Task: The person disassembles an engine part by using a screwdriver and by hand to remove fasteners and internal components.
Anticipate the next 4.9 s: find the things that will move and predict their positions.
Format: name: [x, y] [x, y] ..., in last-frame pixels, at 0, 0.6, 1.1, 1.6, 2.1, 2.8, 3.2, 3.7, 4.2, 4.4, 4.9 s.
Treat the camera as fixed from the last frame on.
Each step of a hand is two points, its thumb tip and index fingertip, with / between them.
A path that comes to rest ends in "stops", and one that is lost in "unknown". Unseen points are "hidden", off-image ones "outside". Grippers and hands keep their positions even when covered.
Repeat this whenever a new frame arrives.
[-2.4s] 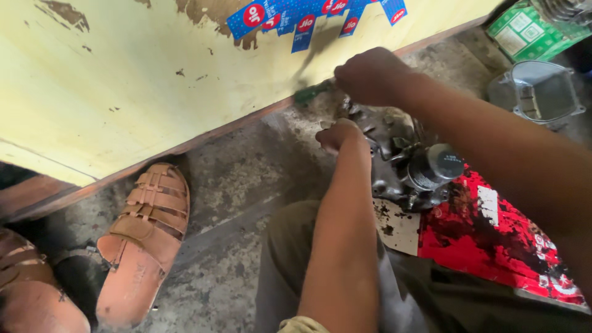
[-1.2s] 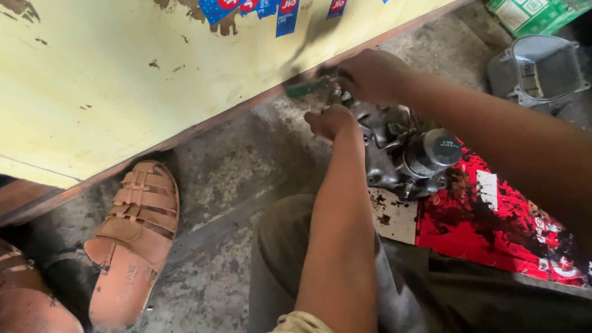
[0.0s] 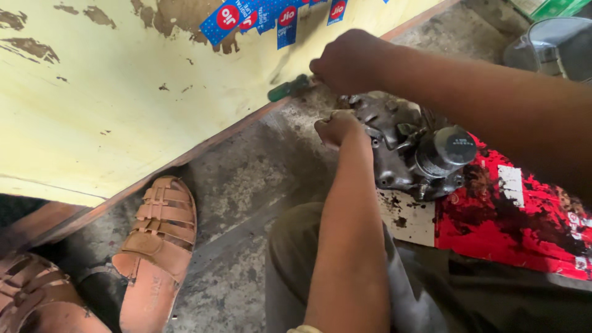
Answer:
green-handled screwdriver: [302, 83] [304, 88] [300, 93] [328, 102] [324, 97] [308, 72] [327, 94] [336, 91] [361, 64] [338, 72] [327, 92]
right hand: [333, 88]/[335, 80] [331, 89]/[333, 79] [322, 86]/[326, 82] [334, 94]/[339, 85] [336, 80]/[338, 80] [327, 74]/[339, 69] [334, 80]/[344, 75] [346, 74]/[362, 72] [379, 55]/[388, 52] [366, 64]/[371, 59] [354, 91]/[354, 86]

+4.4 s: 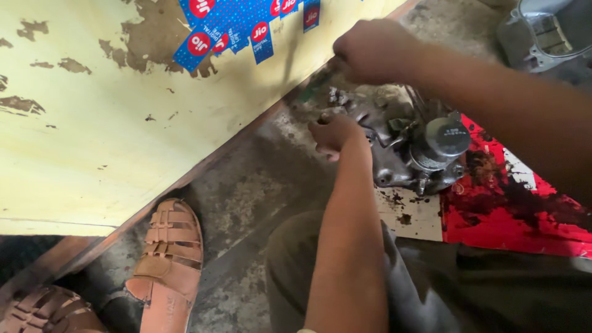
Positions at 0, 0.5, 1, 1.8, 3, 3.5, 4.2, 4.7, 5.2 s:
green-handled screwdriver: [322, 78] [313, 99] [310, 115] [361, 40] hidden hidden [488, 183] [475, 190] outside
small grey piece of sandpaper: [328, 114] [322, 115] [319, 118] [332, 108] [388, 52] [404, 67] [343, 91] [354, 80] [377, 83]
left hand: [324, 119]/[318, 120] [328, 116]/[321, 117] [329, 115]/[324, 119] [330, 111]/[329, 111] [393, 52]/[381, 54] [405, 67]/[391, 66] [344, 91]/[333, 92] [354, 79]/[347, 75] [361, 93]/[345, 92]
right hand: [348, 67]/[353, 61] [340, 94]/[340, 90] [337, 109]/[339, 101] [421, 30]/[420, 52] outside [533, 212]/[517, 204] [478, 184]/[457, 187] [464, 194]/[454, 198] [568, 145]/[569, 141]

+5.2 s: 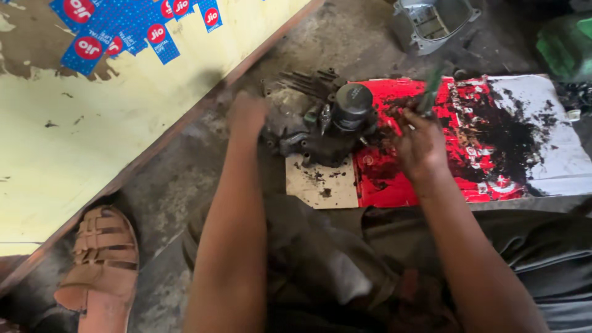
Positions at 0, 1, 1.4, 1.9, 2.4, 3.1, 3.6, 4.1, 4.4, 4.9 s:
green-handled screwdriver: [426, 104] [468, 87] [461, 87] [457, 92] [448, 98] [463, 98] [457, 98] [454, 97] [449, 99] [401, 108]
small grey piece of sandpaper: [267, 83] [307, 84] [318, 86] [316, 91] [316, 98] [316, 107] [312, 89] [320, 97] stops
left hand: [259, 94]/[247, 95] [319, 94]/[304, 79] [326, 100]/[318, 75] [321, 97]/[313, 86] [324, 100]/[323, 82] [324, 116]/[322, 101] [325, 99]/[314, 78] [332, 107]/[326, 83] stops
right hand: [407, 110]/[408, 107] [455, 92]/[449, 80] [446, 94]/[441, 88] [443, 100]/[435, 99] [435, 108]/[429, 105] [445, 107]/[444, 101] [441, 109]/[440, 103] [439, 105]/[436, 99] [433, 108]/[434, 103] [393, 118]/[397, 106]

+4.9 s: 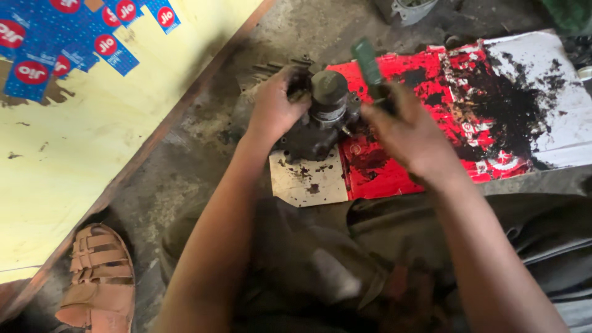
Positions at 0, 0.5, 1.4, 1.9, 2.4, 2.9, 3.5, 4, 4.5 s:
green-handled screwdriver: [379, 91] [327, 80] [320, 85] [318, 94] [325, 89] [352, 77] [348, 168] [325, 160] [369, 134]
metal engine cover with oil filter: [298, 115] [298, 115] [298, 115] [298, 115] [298, 115] [298, 115] [298, 115] [297, 114] [316, 111]
small grey piece of sandpaper: [297, 88] [295, 86] [290, 91] [284, 92] [288, 88] [282, 78] hidden hidden hidden
left hand: [308, 96]/[304, 73] [305, 99]/[301, 82] [304, 101]/[301, 86] [305, 99]/[305, 86] [303, 97]/[303, 85] [298, 86]/[297, 76] [250, 104]/[240, 107] [255, 103]/[237, 115] [286, 116]/[274, 128]
right hand: [370, 102]/[375, 88] [340, 108]/[339, 86] [338, 102]/[346, 104] [334, 106]/[341, 107] [337, 103]/[347, 112] [361, 86]/[362, 105] [337, 175]/[327, 174] [308, 171]/[303, 170] [349, 145]/[342, 139]

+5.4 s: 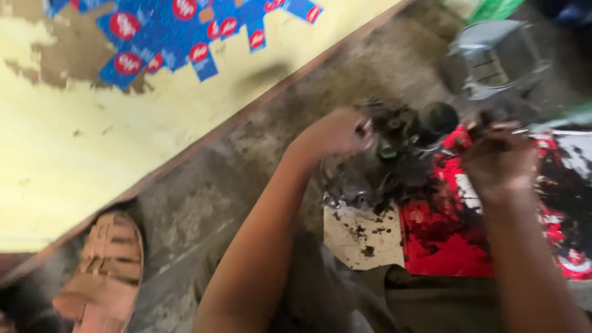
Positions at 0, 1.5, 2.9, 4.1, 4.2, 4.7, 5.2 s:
green-handled screwdriver: [536, 128] [523, 108] [463, 127] [469, 117] [472, 117] [466, 122] [419, 137]
small grey piece of sandpaper: [366, 128] [384, 98] [370, 104] [376, 123] [373, 120] [381, 121] [383, 120]
left hand: [368, 143]/[363, 138] [388, 97]/[386, 79] [377, 98]/[378, 91] [376, 127]/[374, 115] [377, 123]/[374, 110] [390, 125]/[392, 109] [389, 121]/[386, 116]
right hand: [494, 131]/[500, 127] [516, 127]/[503, 142] [450, 135]/[472, 94] [451, 123]/[475, 106] [454, 120]/[480, 105] [451, 123]/[475, 108] [409, 153]/[425, 136]

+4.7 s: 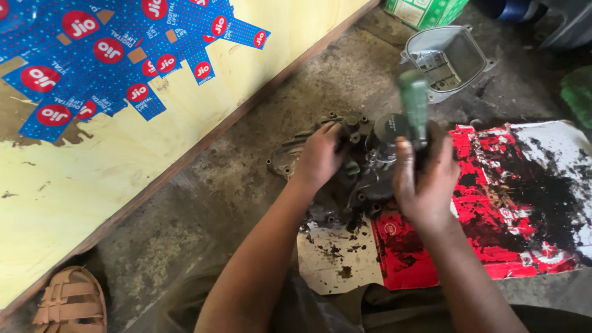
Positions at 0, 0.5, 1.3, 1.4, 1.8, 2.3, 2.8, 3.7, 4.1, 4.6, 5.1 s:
green-handled screwdriver: [419, 139] [379, 155] [395, 136] [400, 134] [401, 133] [397, 134] [370, 153] [395, 130] [376, 134] [416, 116] [394, 132]
small grey piece of sandpaper: [341, 141] [343, 140] [337, 130] [342, 122] [342, 126] [334, 130] [340, 137] [337, 123] [344, 128] [346, 121] [351, 130]
left hand: [350, 144]/[350, 128] [350, 140]/[346, 135] [343, 131]/[336, 124] [347, 127]/[340, 121] [346, 131]/[341, 125] [340, 137]/[336, 121] [345, 138]/[342, 129] [339, 128]/[340, 112] [348, 136]/[352, 125] [347, 124]/[345, 117] [350, 135]/[351, 120]
right hand: [405, 141]/[425, 124] [372, 172]/[384, 153] [397, 149]/[400, 153] [404, 151]/[404, 154] [410, 144]/[407, 152] [392, 152]/[391, 153] [371, 161]/[379, 167] [404, 139]/[403, 155] [381, 150]/[385, 153] [420, 129]/[420, 138] [400, 139]/[393, 156]

